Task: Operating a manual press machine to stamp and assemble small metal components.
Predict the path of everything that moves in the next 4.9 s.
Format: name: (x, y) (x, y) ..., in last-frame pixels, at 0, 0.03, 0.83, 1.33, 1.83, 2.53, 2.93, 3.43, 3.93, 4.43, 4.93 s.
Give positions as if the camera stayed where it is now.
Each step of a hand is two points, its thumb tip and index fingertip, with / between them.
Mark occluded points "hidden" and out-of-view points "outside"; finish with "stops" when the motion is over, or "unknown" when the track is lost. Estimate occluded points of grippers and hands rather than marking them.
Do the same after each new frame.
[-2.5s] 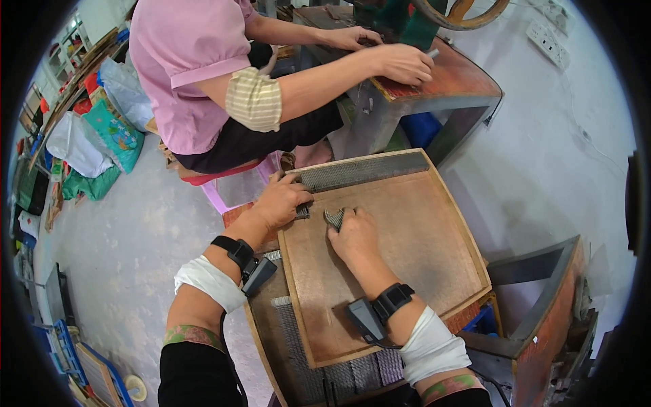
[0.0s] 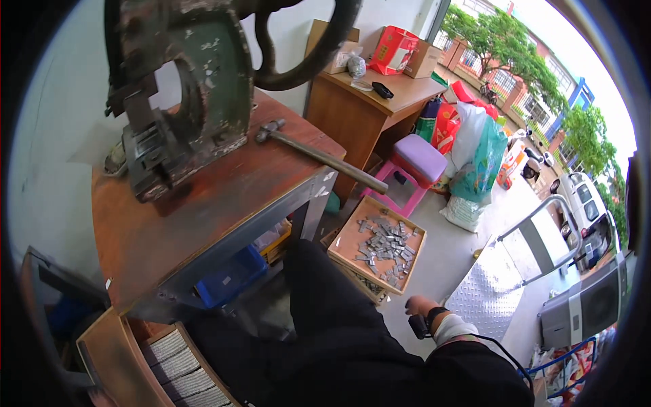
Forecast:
wooden tray with neat rows of metal parts: (114, 366) (114, 366) (114, 366) (114, 366) (114, 366) (114, 366) (114, 366) (138, 387) (140, 393) outside outside
wooden tray with loose metal pieces: (378, 244) (378, 244) (381, 243) (377, 241) (380, 226) stops
right hand: (403, 311)/(403, 306) (403, 313)/(403, 308) (400, 285)/(401, 292) (393, 287)/(388, 292) (388, 265)/(399, 261) (363, 275)/(360, 272) (284, 286)/(273, 286) (115, 316)/(111, 303) (106, 314)/(105, 307) (140, 342)/(134, 329) (420, 268)/(406, 235)

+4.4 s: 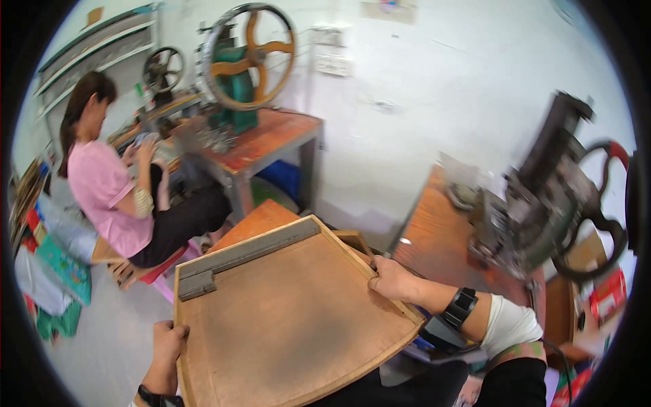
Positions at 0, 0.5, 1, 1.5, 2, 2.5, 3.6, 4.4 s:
wooden tray with neat rows of metal parts: (285, 315) (466, 394) outside outside outside outside stops
left hand: (186, 328)/(187, 330) (293, 344)/(293, 336) (503, 384)/(498, 379) outside (483, 388)/(481, 384) (479, 382)/(478, 377) (467, 378)/(466, 375) (463, 379)/(467, 373)
right hand: (372, 280)/(373, 270) (539, 398)/(545, 384) unknown

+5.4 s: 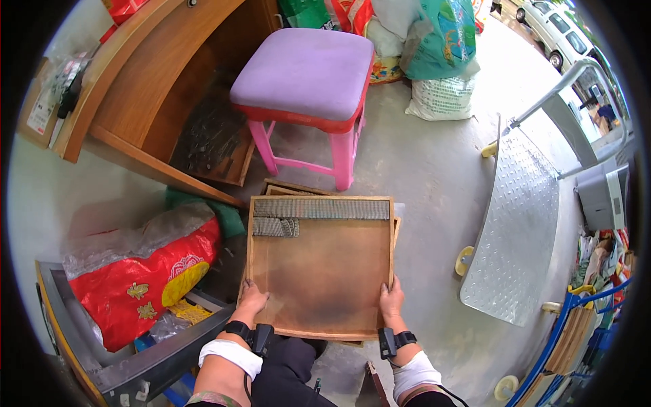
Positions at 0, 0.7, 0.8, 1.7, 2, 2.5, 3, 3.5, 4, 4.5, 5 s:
wooden tray with neat rows of metal parts: (319, 267) (315, 261) (314, 260) (319, 261) (320, 258) (326, 259) (282, 311) stops
left hand: (268, 295)/(246, 276) (257, 274)/(251, 266) (256, 273)/(250, 265) (263, 256)/(260, 252) (268, 256)/(263, 254) (285, 252)/(254, 242) (352, 396)/(363, 370) unknown
right hand: (384, 283)/(395, 272) (385, 272)/(388, 263) (385, 273)/(388, 262) (383, 279)/(383, 272) (389, 278)/(389, 272) (392, 271)/(398, 267) (361, 332)/(363, 318) outside outside unknown

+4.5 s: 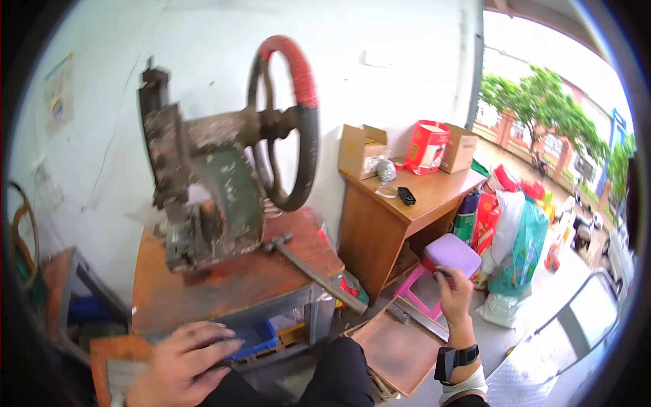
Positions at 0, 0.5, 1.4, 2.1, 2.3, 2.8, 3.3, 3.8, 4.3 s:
black oblong plastic case: (406, 195) (406, 195) (370, 229) (239, 270) (263, 272) (254, 268) stops
small black battery module: hidden (140, 332) (238, 322) (218, 299) (213, 300) (200, 301) (228, 314) (208, 357) (199, 363)
small black battery module: hidden hidden (238, 312) (205, 290) (207, 281) (202, 276) stops
left hand: (235, 359)/(238, 343) (150, 332)/(137, 318) (242, 319)/(237, 309) (198, 279)/(212, 279) (216, 278)/(203, 280) (190, 289)/(195, 281) (195, 292)/(220, 281) (173, 280)/(201, 274) (172, 282)/(187, 279)
right hand: (444, 285)/(447, 278) (419, 223)/(426, 213) (378, 238)/(375, 226) (255, 286)/(242, 265) (272, 285)/(269, 261) (233, 311)/(225, 291) (227, 328)/(211, 304) (219, 361)/(199, 340) (216, 377)/(195, 357)

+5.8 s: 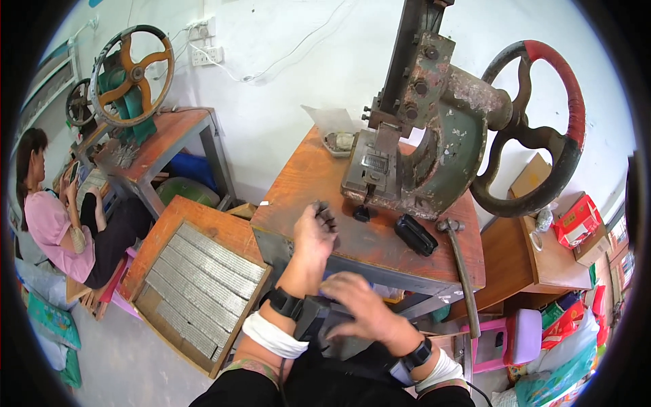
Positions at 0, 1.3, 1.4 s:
small black battery module: (361, 214) (388, 301) (390, 303)
left hand: (313, 204)/(323, 207) (385, 310)/(385, 294) (385, 312)/(386, 295)
right hand: (329, 331)/(325, 290) (351, 230)/(348, 228) (351, 230)/(349, 228)

